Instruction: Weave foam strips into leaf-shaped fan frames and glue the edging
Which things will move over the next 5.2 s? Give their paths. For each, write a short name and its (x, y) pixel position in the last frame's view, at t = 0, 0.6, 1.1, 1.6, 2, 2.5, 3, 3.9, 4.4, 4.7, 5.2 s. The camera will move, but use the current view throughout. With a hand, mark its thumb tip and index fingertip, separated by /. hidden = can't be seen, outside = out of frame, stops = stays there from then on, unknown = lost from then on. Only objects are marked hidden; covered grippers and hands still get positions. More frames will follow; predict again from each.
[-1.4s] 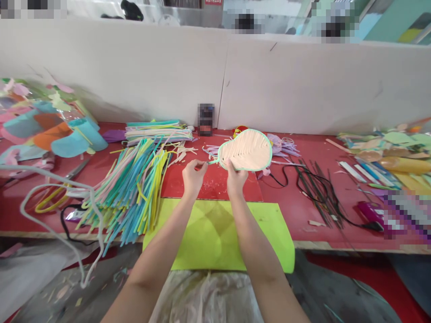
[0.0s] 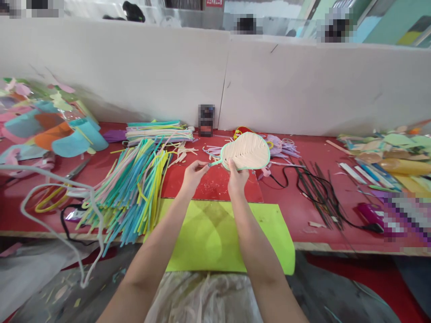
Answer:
leaf-shaped woven fan with green edging: (246, 152) (242, 151) (238, 154) (235, 156) (239, 150) (237, 150) (218, 161) (210, 169) stops
long mint-green fuzzy strip: hidden hidden hidden hidden hidden hidden hidden hidden hidden (162, 161) (185, 149)
left hand: (208, 166)/(207, 167) (209, 172)/(210, 169) (206, 172)/(208, 170) (204, 174)/(208, 173) (204, 166)/(210, 175) (204, 172)/(206, 177) (196, 173)/(199, 182) (179, 173)/(180, 168) (168, 171)/(162, 162) (169, 175)/(162, 165) (170, 175)/(163, 165)
right hand: (231, 161)/(234, 155) (229, 161)/(230, 156) (227, 162)/(228, 158) (226, 163)/(226, 160) (228, 162)/(227, 157) (225, 163)/(225, 158) (213, 170)/(214, 168) (167, 155)/(170, 160) (161, 151)/(164, 155) (173, 140)/(175, 143) (217, 123)/(216, 127)

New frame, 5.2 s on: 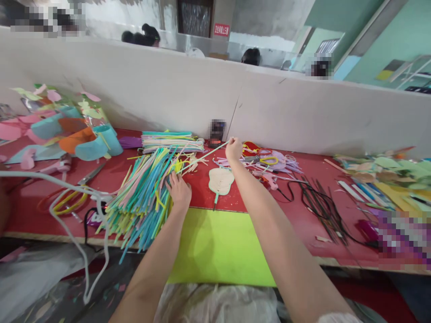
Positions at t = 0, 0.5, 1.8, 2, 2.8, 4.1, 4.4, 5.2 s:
leaf-shaped woven fan with green edging: (221, 180) (221, 180) (221, 180) (221, 180) (221, 181) (216, 165) (224, 169) (210, 163)
long mint-green fuzzy strip: (199, 160) (239, 146) (266, 183) (274, 191) (274, 191) (231, 182) (235, 186) (251, 179)
left hand: (186, 184)/(180, 174) (193, 180)/(189, 171) (221, 184)/(221, 181) (206, 181)/(208, 184) (222, 185)/(221, 184) (222, 184)/(219, 174) (227, 190)/(226, 178) (221, 181)/(222, 177)
right hand: (233, 138)/(231, 141) (276, 143)/(268, 144) (259, 180)/(251, 184) (266, 183)/(256, 182) (250, 181)/(243, 179) (229, 190)/(225, 200) (228, 195)/(226, 199) (239, 185)/(231, 186)

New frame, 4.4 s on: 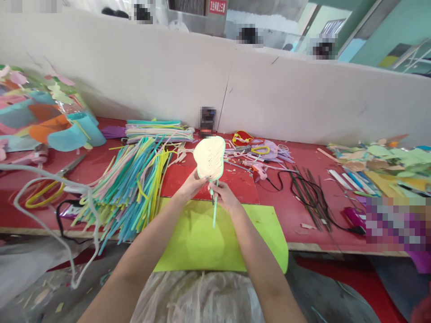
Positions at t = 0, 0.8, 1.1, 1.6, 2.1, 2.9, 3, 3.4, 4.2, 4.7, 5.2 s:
leaf-shaped woven fan with green edging: (209, 158) (195, 152) (190, 152) (192, 156) (192, 154) (206, 150) (207, 149) (206, 149) (207, 149) (209, 149) (227, 146)
long mint-green fuzzy strip: (219, 175) (235, 168) (243, 173) (245, 172) (223, 149) (219, 157) (220, 158) (220, 157) (218, 156) (219, 156) (235, 154)
left hand: (209, 179)/(210, 167) (204, 170)/(207, 166) (200, 167)/(203, 163) (205, 171)/(205, 170) (207, 174)/(206, 172) (200, 169)/(199, 160) (200, 169)/(199, 160) (201, 169)/(200, 160) (202, 172)/(200, 171) (200, 173)/(202, 172) (197, 168)/(197, 170)
right hand: (211, 185)/(209, 189) (222, 174)/(214, 176) (234, 175)/(234, 170) (231, 174)/(230, 171) (214, 181)/(214, 186) (212, 181)/(213, 185) (212, 181)/(214, 186) (211, 181)/(214, 186) (212, 182)/(213, 186) (211, 181)/(214, 187) (221, 176)/(222, 182)

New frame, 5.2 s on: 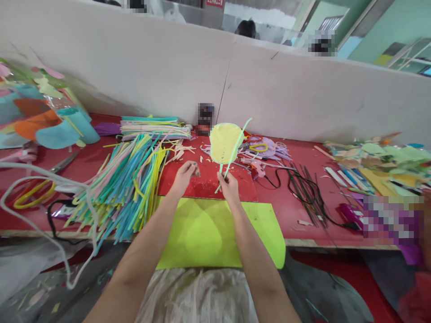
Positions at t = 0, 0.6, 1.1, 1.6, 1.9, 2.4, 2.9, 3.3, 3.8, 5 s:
leaf-shaped woven fan with green edging: (226, 144) (220, 144) (219, 144) (212, 146) (213, 144) (194, 145) (198, 147) (201, 147) (216, 156) (199, 159)
long mint-green fuzzy strip: (234, 152) (230, 150) (227, 152) (226, 153) (226, 151) (237, 169) (242, 173) (249, 170) (240, 169) (258, 171)
left hand: (195, 166)/(195, 168) (166, 160)/(170, 150) (195, 129)/(202, 137) unknown
right hand: (219, 174)/(220, 180) (217, 175)/(219, 181) (219, 176)/(218, 181) (216, 178)/(217, 183) (216, 178)/(217, 183) (220, 175)/(218, 176) (228, 172)/(223, 174) (222, 174)/(220, 175) (225, 171)/(221, 172) (241, 169)/(236, 174)

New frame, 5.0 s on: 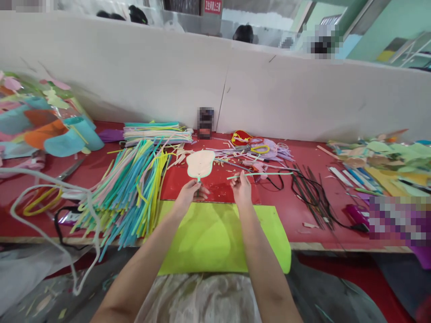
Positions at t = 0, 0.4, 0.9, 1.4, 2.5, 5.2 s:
leaf-shaped woven fan with green edging: (201, 163) (205, 172) (206, 172) (207, 172) (207, 172) (207, 169)
long mint-green fuzzy strip: (259, 174) (254, 181) (243, 184) (244, 184) (249, 184) (237, 196)
left hand: (202, 184)/(201, 187) (199, 187)/(203, 192) (205, 189)/(205, 193) (207, 189)/(207, 194) (209, 191)/(207, 195) (203, 186)/(204, 188)
right hand: (242, 172)/(238, 177) (232, 177)/(230, 179) (218, 185)/(217, 187) stops

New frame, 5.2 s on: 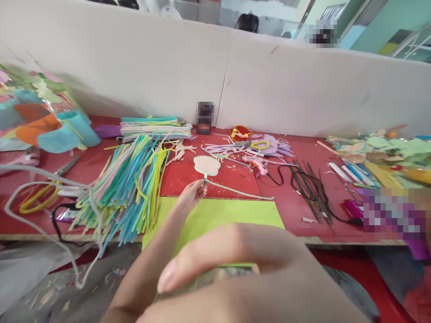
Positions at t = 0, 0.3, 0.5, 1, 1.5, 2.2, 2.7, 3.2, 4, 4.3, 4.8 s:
leaf-shaped woven fan with green edging: (207, 165) (203, 164) (205, 165) (206, 163) (207, 162) (204, 162) (204, 162) (210, 159) (216, 152) (218, 153) (222, 151)
long mint-green fuzzy strip: (238, 192) (235, 190) (234, 190) (236, 186) (226, 204) (204, 229) (192, 226) (189, 227) (187, 226) (185, 223) (184, 224)
left hand: (203, 182)/(204, 184) (202, 181)/(204, 182) (203, 181)/(204, 183) (204, 175)/(209, 175) (206, 174)/(208, 174) (208, 179)/(209, 178) (205, 175)/(206, 177) (204, 177)/(206, 179) (208, 181)/(209, 180) stops

